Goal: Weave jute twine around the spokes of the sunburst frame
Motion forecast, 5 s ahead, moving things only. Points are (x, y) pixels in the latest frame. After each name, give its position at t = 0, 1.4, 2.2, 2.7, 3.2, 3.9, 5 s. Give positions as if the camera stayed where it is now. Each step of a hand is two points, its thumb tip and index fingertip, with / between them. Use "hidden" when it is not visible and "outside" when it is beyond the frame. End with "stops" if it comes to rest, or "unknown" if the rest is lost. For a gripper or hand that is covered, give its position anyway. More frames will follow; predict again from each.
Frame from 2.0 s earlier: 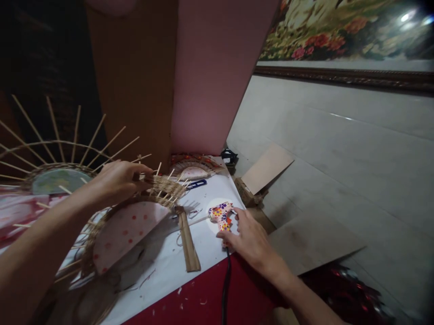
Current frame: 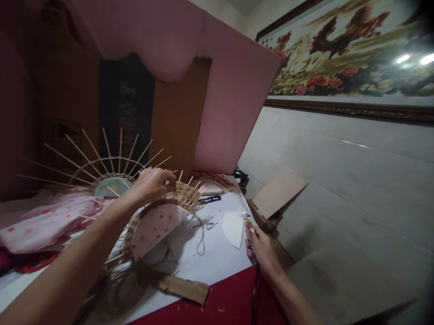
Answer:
floral hot glue gun: (248, 227) (203, 200) (201, 202) (201, 203) (201, 203) hidden (203, 202)
left hand: (174, 187)/(175, 185) (181, 194)/(182, 187) (179, 194)/(183, 189) (180, 195)/(183, 189) stops
right hand: (247, 225)/(243, 232) (196, 208)/(194, 224) (195, 209)/(199, 226) stops

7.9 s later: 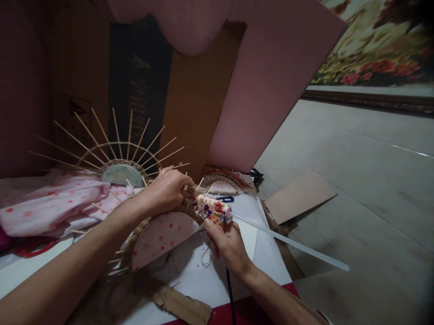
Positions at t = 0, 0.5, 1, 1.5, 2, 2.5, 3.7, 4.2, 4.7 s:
woven sunburst frame with pink polka-dot center: (161, 228) (162, 228) (161, 228) (161, 228) (163, 227) (164, 228) (167, 228) (166, 228) (171, 230)
floral hot glue gun: hidden (214, 210) (217, 211) (239, 210) (263, 245) (255, 243) (249, 249) stops
left hand: (189, 193)/(194, 192) (190, 194)/(194, 193) (190, 194)/(195, 191) (190, 193)/(193, 189) (192, 197)/(194, 189) (192, 199)/(194, 195) (195, 197)/(200, 195) (195, 198)/(200, 192) (199, 201)/(205, 193)

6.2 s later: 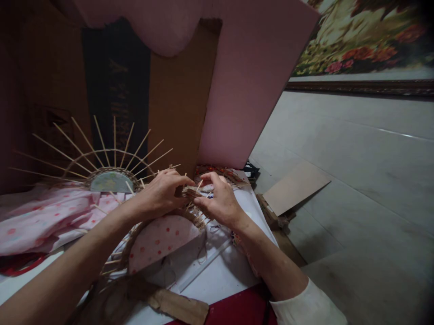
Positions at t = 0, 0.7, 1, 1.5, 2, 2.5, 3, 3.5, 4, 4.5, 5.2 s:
right hand: (197, 199)/(201, 181) (197, 196)/(199, 180) (197, 197)/(200, 180) (197, 197)/(199, 178) (194, 196)/(198, 177) (194, 199)/(198, 173) (195, 198)/(199, 177) (196, 197)/(200, 177) (196, 198)/(199, 176) (195, 199)/(199, 177) (199, 195)/(198, 173)

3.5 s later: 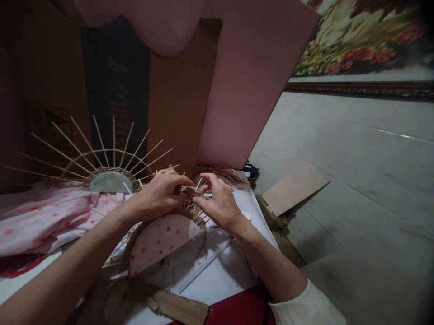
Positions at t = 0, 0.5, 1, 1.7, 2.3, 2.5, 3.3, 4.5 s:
woven sunburst frame with pink polka-dot center: (161, 230) (161, 230) (162, 231) (165, 231) (165, 230) (165, 228) (148, 214) (150, 216)
left hand: (188, 194)/(194, 186) (188, 195)/(194, 188) (188, 198)/(194, 188) (190, 195)/(194, 188) (188, 193)/(194, 188) (186, 191)/(192, 187) (159, 168)/(168, 169) (170, 176)/(173, 172)
right hand: (195, 197)/(199, 177) (196, 198)/(199, 177) (195, 199)/(198, 177) (199, 195)/(198, 173) (203, 184)/(198, 172) (214, 172)/(208, 166) (227, 171)/(227, 185) (219, 172)/(217, 191)

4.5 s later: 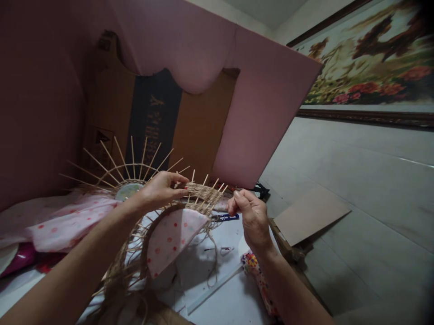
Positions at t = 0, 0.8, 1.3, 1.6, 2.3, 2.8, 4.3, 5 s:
woven sunburst frame with pink polka-dot center: (170, 227) (172, 227) (173, 227) (173, 227) (173, 226) (174, 226) (181, 235) (184, 232)
left hand: (191, 191)/(192, 187) (193, 189)/(193, 186) (193, 190)/(194, 186) (194, 190)/(193, 186) (194, 189)/(193, 186) (198, 190)/(195, 184) (208, 194)/(205, 187) (202, 191)/(199, 188)
right hand: (237, 192)/(234, 209) (235, 193)/(232, 208) (231, 194)/(229, 201) (240, 190)/(233, 204) (241, 190)/(235, 207) (237, 216)/(234, 227) (228, 206)/(217, 205) (225, 245)/(204, 243)

